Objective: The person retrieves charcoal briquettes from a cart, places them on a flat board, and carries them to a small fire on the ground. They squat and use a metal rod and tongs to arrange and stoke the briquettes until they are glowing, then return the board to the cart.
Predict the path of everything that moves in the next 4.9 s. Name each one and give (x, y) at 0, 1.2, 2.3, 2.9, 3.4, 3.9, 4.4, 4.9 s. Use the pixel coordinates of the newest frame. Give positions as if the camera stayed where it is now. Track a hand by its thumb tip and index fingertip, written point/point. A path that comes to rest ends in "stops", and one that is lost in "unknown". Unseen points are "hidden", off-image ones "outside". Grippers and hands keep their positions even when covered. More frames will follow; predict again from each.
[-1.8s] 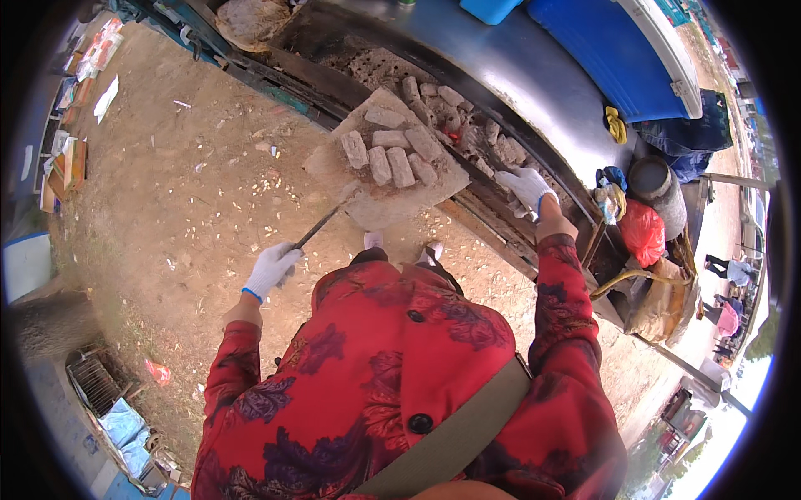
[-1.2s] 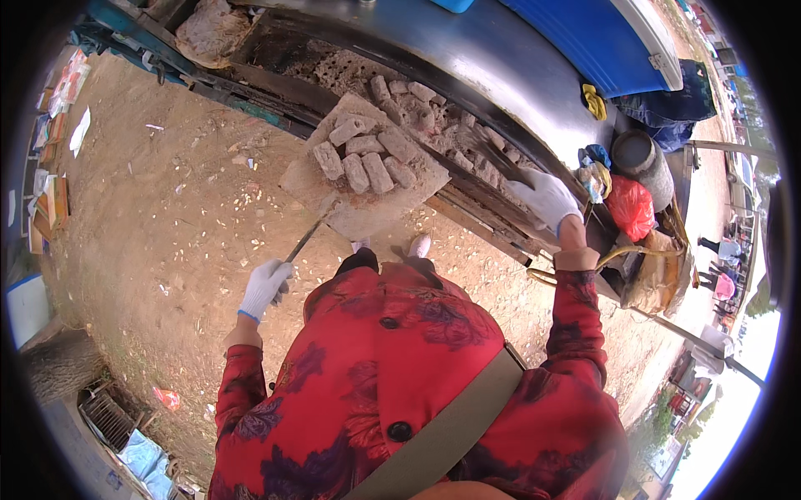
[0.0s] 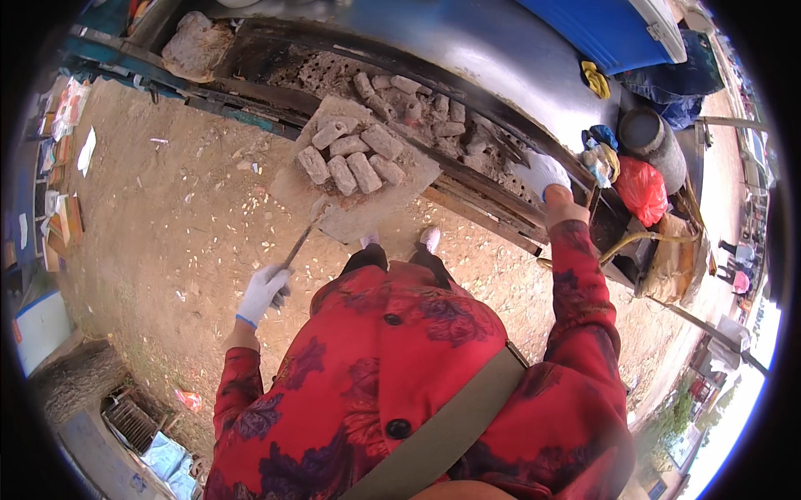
flat metal shovel with rod handle: (328, 200) (331, 201) (310, 192) (318, 192) (314, 186) (325, 234) (319, 250) (410, 255)
metal tongs: (503, 144) (507, 171) (380, 102) (429, 114) (354, 199) (499, 178) (463, 146) (526, 330)
pile of ashy charcoal briquettes: (350, 157) (346, 153) (326, 145) (329, 143) (328, 140) (339, 175) (331, 196) (462, 214)
ashy charcoal briquette: hidden (412, 153) (392, 140) (394, 133) (393, 129) (402, 152) (394, 173) (509, 232)
left hand: (286, 270)/(291, 274) (298, 266)/(304, 271) (283, 258)/(288, 264) (295, 248)/(302, 253) (295, 246)/(304, 254) (313, 287)/(321, 292) (309, 302)/(316, 306) (378, 292)/(374, 296)
right hand: (515, 168)/(526, 163) (517, 192)/(524, 197) (403, 114)/(414, 102) (439, 126)/(453, 118) (392, 222)/(398, 195) (518, 189)/(520, 191) (479, 167)/(486, 165) (519, 350)/(511, 344)

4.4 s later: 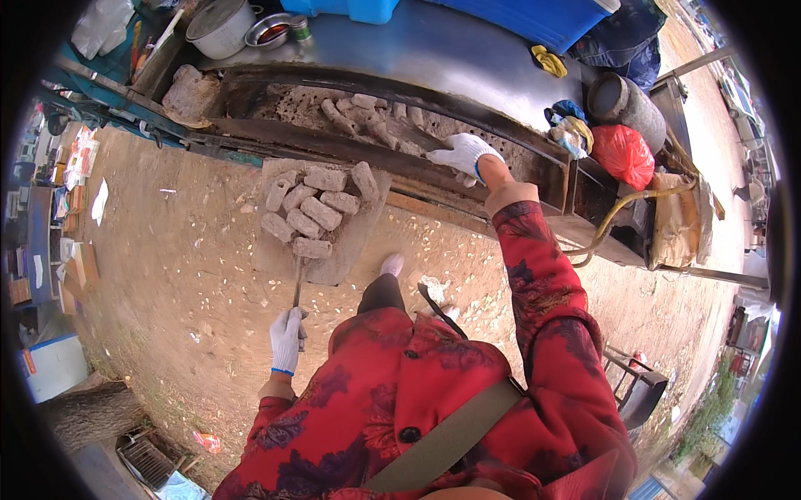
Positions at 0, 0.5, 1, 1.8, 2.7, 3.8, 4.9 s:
flat metal shovel with rod handle: (303, 260) (385, 251) (570, 340) (661, 309) (702, 271) (717, 312) (719, 354)
metal tongs: (419, 141) (532, 325) (529, 425) (641, 390) (642, 371) hidden (694, 391)
pile of ashy charcoal briquettes: (310, 209) (427, 202) (609, 350) (681, 324) (714, 282) (723, 320) (723, 363)
ashy charcoal briquette: (365, 181) (475, 211) (606, 375) (676, 344) (711, 294) (720, 329) (720, 370)
left hand: (296, 310)/(305, 316) (356, 290)/(355, 297) (551, 341)/(540, 344) (657, 304)/(650, 305) (699, 272)/(694, 273) (717, 311)/(715, 310) (720, 352)/(719, 352)
right hand: (437, 157)/(448, 156) (527, 347)/(520, 344) (516, 434)/(505, 434) (637, 394)/(630, 393) (644, 368)/(635, 371) (675, 368)/(670, 372) (695, 390)/(693, 389)

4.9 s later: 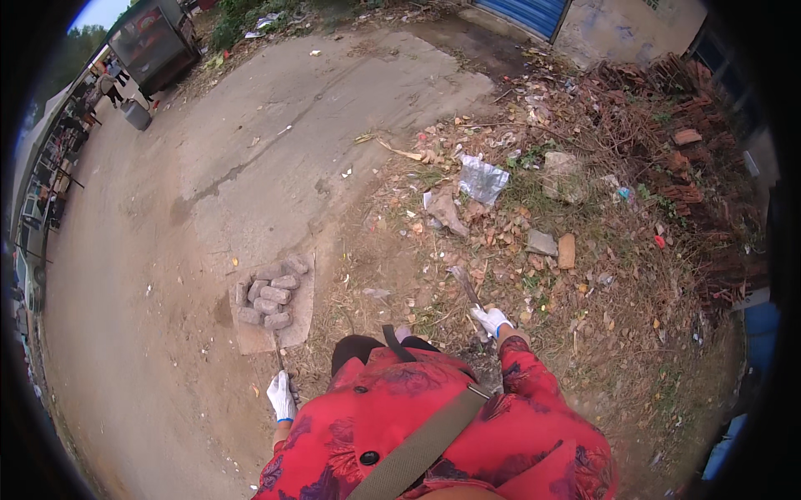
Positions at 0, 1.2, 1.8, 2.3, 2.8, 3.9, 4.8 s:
flat metal shovel with rod handle: (274, 334) (343, 42) (405, 10) (437, 20) (453, 37) (426, 23) (423, 21)
metal tongs: (467, 289) (430, 45) (461, 51) (458, 23) (451, 30) (473, 37) (487, 50)
pile of ashy charcoal briquettes: (267, 297) (358, 16) outside (450, 9) (464, 30) stops
ashy charcoal briquette: (295, 264) (377, 14) outside (462, 12) (472, 33) (475, 32) (480, 39)
left hand: (282, 371)/(291, 376) (335, 48)/(336, 55) (395, 10)/(394, 14) (426, 18)/(425, 21) (445, 36)/(443, 39) (412, 19)/(410, 22) (404, 13)/(401, 15)
right hand: (473, 313)/(480, 325) (433, 49)/(436, 61) (458, 49)/(458, 55) (456, 18)/(454, 22) (447, 22)/(445, 25) (472, 35)/(476, 40) (484, 51)/(490, 55)

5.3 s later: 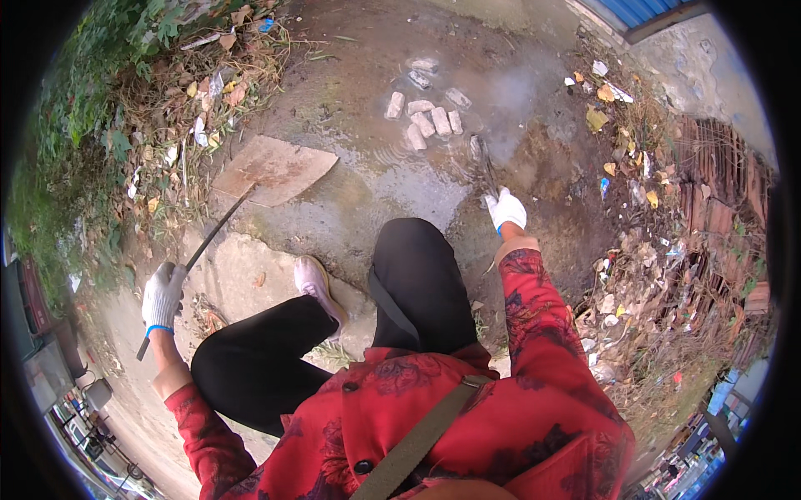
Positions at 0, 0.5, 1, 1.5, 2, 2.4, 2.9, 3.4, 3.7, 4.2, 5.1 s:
metal tongs: (486, 166) (472, 149) (482, 147) (457, 144) (493, 136) (488, 148) (480, 150) (465, 158) (477, 142) (472, 150) (468, 162)
left hand: (179, 267)/(178, 273) (182, 270)/(181, 279) (185, 270)/(184, 280) (189, 272)/(187, 281) (191, 273)/(190, 284) (191, 273)/(190, 284) (196, 274)/(194, 286) stops
right hand: (489, 196)/(505, 190) (474, 173)/(488, 164) (483, 173)/(498, 165) (462, 166)/(477, 161) (491, 163)/(504, 151) (491, 170)/(506, 157) (482, 172)/(497, 156) (472, 180)/(482, 164) (482, 162)/(492, 144) (476, 173)/(483, 167) (485, 186)/(491, 166)

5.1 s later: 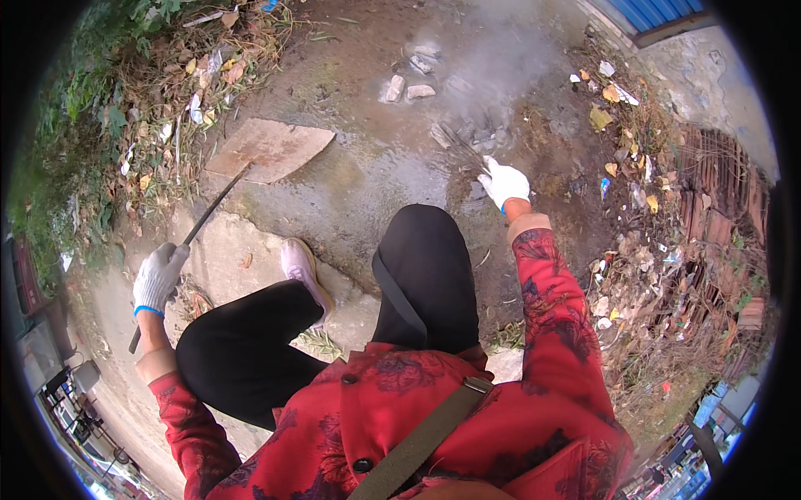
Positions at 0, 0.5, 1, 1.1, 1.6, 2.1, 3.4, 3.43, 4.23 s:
metal tongs: (467, 151) (472, 153) (468, 138) (483, 137) (482, 102) (511, 110) (495, 114) (501, 115) (438, 104)
right hand: (482, 177)/(490, 156) (479, 184)/(491, 166) (487, 157)/(489, 139) (497, 160)/(500, 146) (496, 123)/(505, 110) (519, 130)/(528, 118) (506, 131)/(510, 124) (512, 135)/(519, 131) (447, 125)/(458, 113)

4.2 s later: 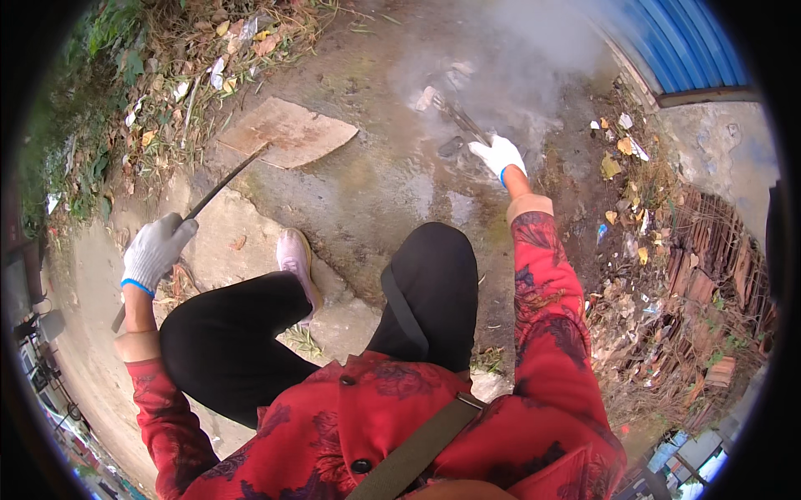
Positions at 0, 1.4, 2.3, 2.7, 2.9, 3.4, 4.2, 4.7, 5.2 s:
flat metal shovel with rod handle: (272, 142) (273, 142) (265, 141) (265, 142) (262, 142) (255, 138) (252, 138) (255, 139) (257, 142)
metal tongs: (466, 124) hidden hidden (486, 130) (492, 120) (478, 81) (458, 85) (453, 84) (462, 86)
right hand: (471, 146)/(482, 137) (511, 152)/(523, 143) (508, 141)/(520, 137) (497, 151)/(506, 135) (509, 141)/(517, 125) (486, 93)/(491, 79) (471, 100)/(484, 86) (466, 102)/(478, 89) (471, 101)/(486, 93)

